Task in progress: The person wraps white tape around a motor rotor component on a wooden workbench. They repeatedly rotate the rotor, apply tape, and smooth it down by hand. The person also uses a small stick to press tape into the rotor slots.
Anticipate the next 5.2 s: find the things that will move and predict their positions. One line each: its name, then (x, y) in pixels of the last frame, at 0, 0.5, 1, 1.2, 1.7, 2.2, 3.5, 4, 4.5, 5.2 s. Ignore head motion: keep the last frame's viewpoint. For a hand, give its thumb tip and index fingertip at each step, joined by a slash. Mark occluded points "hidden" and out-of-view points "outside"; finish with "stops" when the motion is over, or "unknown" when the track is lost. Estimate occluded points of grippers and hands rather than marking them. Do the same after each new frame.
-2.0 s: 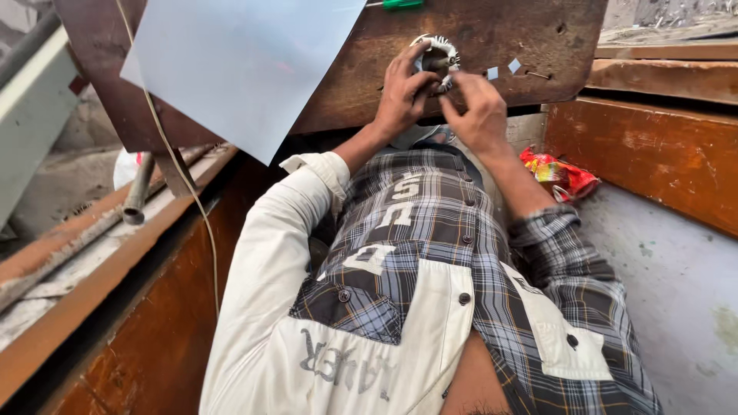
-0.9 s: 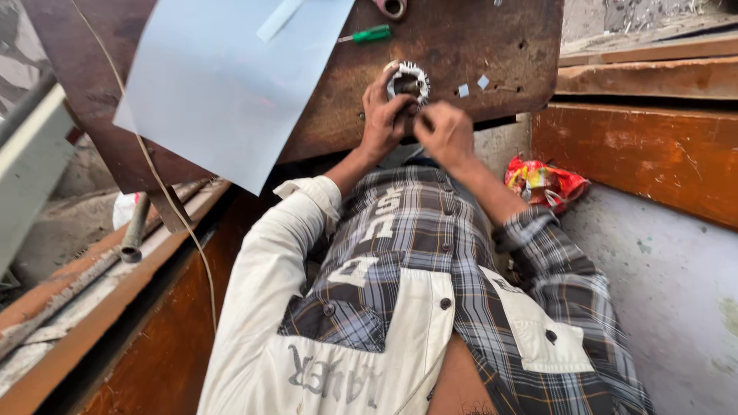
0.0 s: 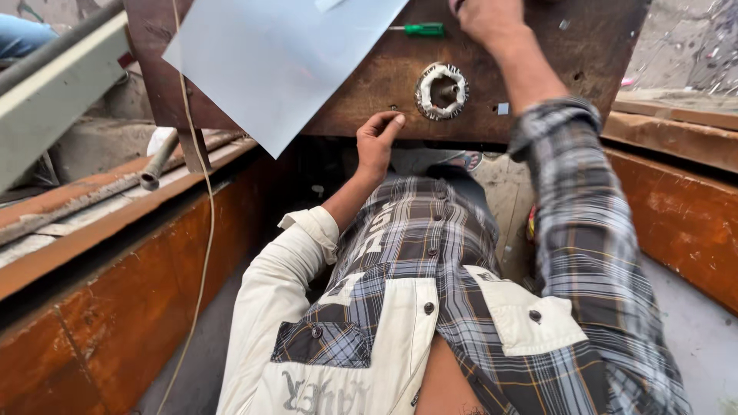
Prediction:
motor rotor wrapped in white tape: (442, 91) (442, 91) (442, 91) (442, 91) (451, 134) (463, 144) (468, 142) (473, 98) stops
scissors with maroon handles: (470, 94) (461, 175) (525, 115) (513, 80) (550, 92) stops
left hand: (401, 120)/(402, 115) (394, 130)/(401, 126) (370, 120)/(348, 101) (375, 130)/(366, 100) (453, 132)/(462, 114) (459, 134)/(472, 122) (465, 126)/(467, 123) (414, 98)/(404, 89) (398, 111)/(395, 105) (421, 128)/(414, 111)

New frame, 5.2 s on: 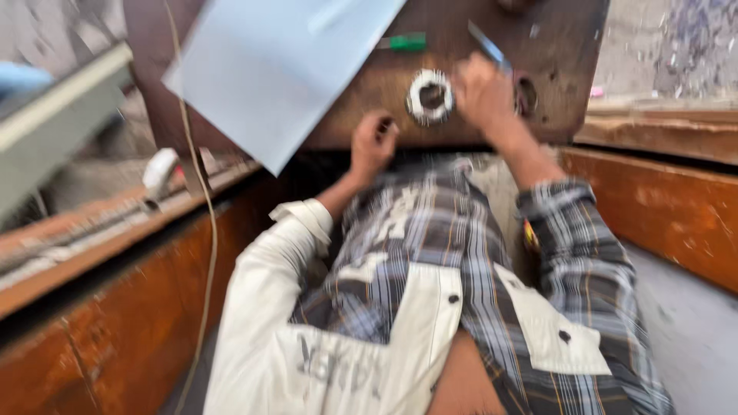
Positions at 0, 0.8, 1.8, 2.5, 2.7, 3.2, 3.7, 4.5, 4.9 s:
motor rotor wrapped in white tape: (430, 97) (438, 89) (512, 165) (540, 176) (552, 179) (566, 177) (566, 174) (510, 144) (512, 154)
left hand: (399, 128)/(390, 113) (436, 123)/(407, 58) (439, 160)/(443, 107) (441, 168)/(454, 148) (443, 168)/(458, 151) (445, 168)/(464, 152) (448, 169)/(470, 153) (451, 151)/(411, 52) (446, 165)/(433, 65)
right hand: (445, 97)/(455, 96) (531, 154)/(536, 141) (458, 122)/(460, 105) (466, 130)/(466, 116) (469, 131)/(476, 110) (478, 136)/(492, 113) (474, 138)/(483, 115) (502, 124)/(511, 97) (466, 116)/(468, 108)

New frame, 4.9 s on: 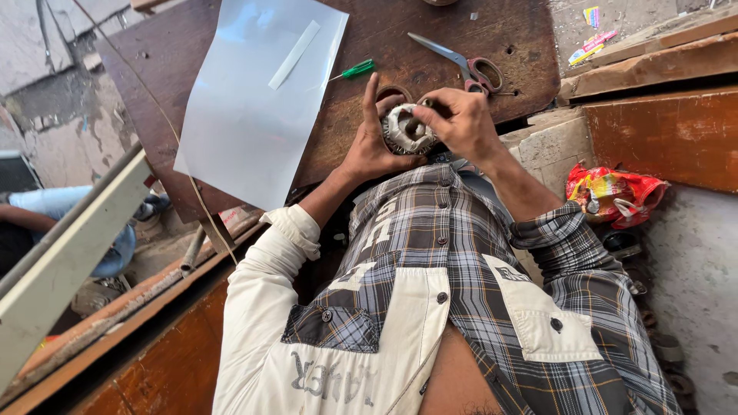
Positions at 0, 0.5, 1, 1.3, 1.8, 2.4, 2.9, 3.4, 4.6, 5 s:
motor rotor wrapped in white tape: (409, 128) (390, 117) (395, 134) (387, 133) (380, 113) (379, 120) (392, 128) (401, 128) (403, 141) (398, 110)
left hand: (421, 160)/(374, 76) (401, 148)/(386, 92) (384, 151)/(402, 115) (380, 145)/(393, 115) (384, 134)/(374, 95) (370, 138)/(382, 100) (381, 158)/(398, 93) (394, 164)/(405, 90) (388, 170)/(420, 108) (404, 137)/(391, 90)
right hand: (420, 109)/(425, 102) (444, 83)/(443, 75) (428, 120)/(416, 120) (456, 103)/(450, 83) (508, 128)/(511, 104) (502, 145)/(511, 118) (451, 137)/(461, 111) (451, 129)/(457, 116) (450, 125)/(448, 124) (434, 122)/(437, 102)

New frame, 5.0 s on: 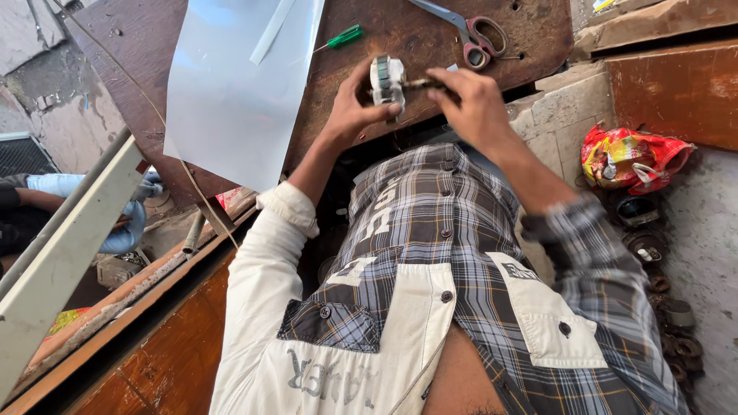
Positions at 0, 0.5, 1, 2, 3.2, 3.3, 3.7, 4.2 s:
motor rotor wrapped in white tape: (389, 83) (399, 61) (405, 62) (415, 62) (379, 2) outside outside hidden
left hand: (397, 113)/(383, 57) (411, 83)/(382, 27) (400, 79)/(403, 51) (412, 81)/(407, 49) (379, 22)/(380, 8) (369, 25)/(361, 4) (370, 107)/(353, 81) outside
right hand: (430, 95)/(433, 70) (427, 67)/(432, 42) (421, 80)/(415, 51) (433, 72)/(434, 39) (465, 87)/(462, 76) (499, 119)/(500, 109) (586, 199)/(578, 211) (493, 140)/(491, 142)

